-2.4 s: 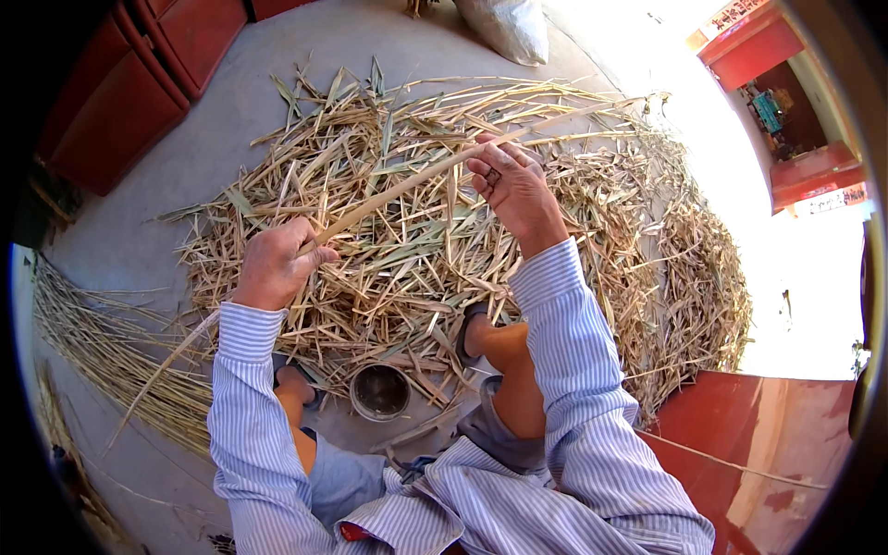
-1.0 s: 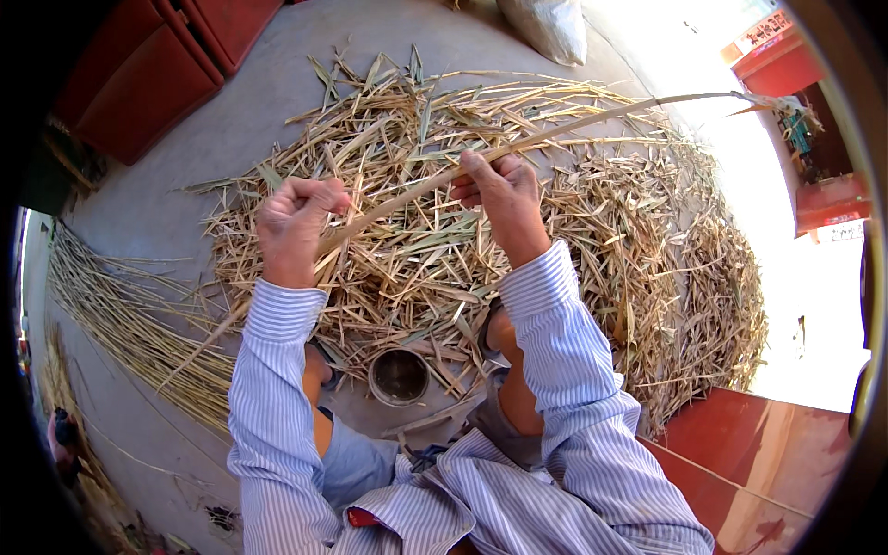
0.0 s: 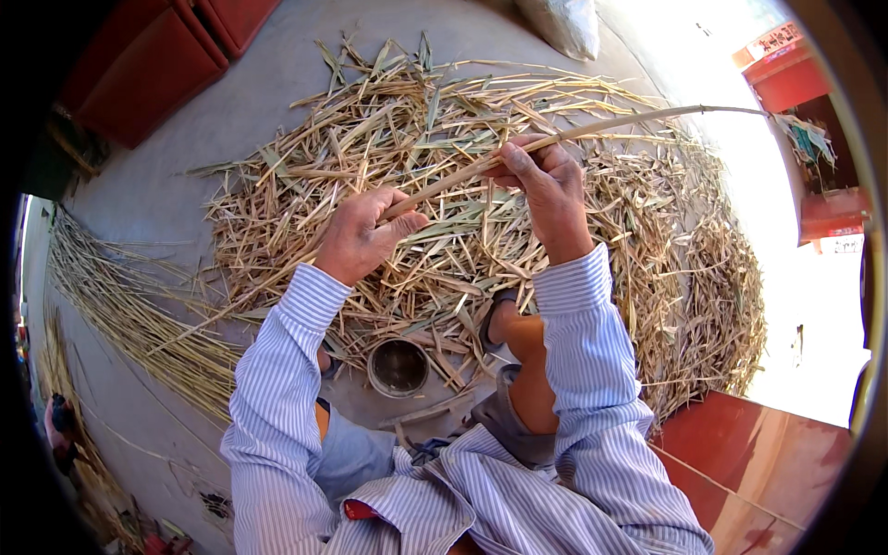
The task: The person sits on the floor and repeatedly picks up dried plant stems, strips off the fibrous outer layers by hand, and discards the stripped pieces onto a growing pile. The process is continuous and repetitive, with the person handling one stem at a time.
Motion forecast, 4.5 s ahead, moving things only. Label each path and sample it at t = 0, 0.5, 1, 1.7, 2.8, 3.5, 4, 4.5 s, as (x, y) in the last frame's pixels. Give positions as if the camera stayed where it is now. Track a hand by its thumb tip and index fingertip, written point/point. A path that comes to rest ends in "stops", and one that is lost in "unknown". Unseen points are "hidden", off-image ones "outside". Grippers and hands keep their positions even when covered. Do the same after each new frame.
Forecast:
long dried reed stem: (465, 173) (491, 181) (484, 161) (452, 161) (414, 170) (425, 175) (438, 172) (441, 163)
left hand: (412, 213)/(403, 204) (321, 164)/(311, 171) (377, 211)/(371, 210) (413, 192)/(393, 190) (381, 208)/(366, 191) (401, 206)/(389, 194) (382, 193)/(372, 197) (403, 185)/(387, 175)
right hand: (511, 145)/(504, 145) (545, 149)/(538, 146) (583, 130)/(569, 121) (447, 173)/(435, 170) (450, 140)/(443, 153) (464, 148)/(459, 157) (466, 145)/(459, 160) (482, 137)/(475, 142)

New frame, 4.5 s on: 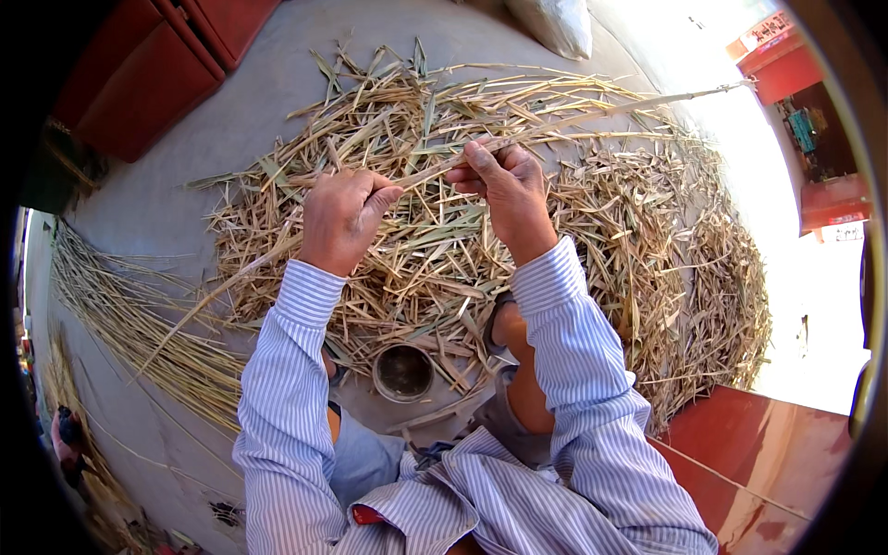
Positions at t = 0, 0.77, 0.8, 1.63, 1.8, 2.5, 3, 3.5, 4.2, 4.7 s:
long dried reed stem: (437, 169) (356, 229) (350, 232) (365, 197) (354, 204) (396, 225) (406, 226) (435, 209) (441, 193) (440, 188)
left hand: (400, 193)/(384, 184) (394, 212)/(369, 214) (392, 214)/(366, 217) (272, 271)/(260, 267) (298, 249)/(283, 248) (407, 377)/(409, 364) (425, 338)/(421, 336) (384, 250)/(370, 227) (181, 189)/(194, 195) (363, 217)/(352, 202)
right hand: (476, 142)/(470, 147) (470, 159)/(464, 157) (468, 160)/(462, 158) (414, 161)/(411, 165) (400, 168)/(394, 170) (468, 188)/(460, 184) (465, 195)/(462, 190) (444, 205)/(443, 194) (516, 167)/(516, 162) (530, 163)/(528, 155)

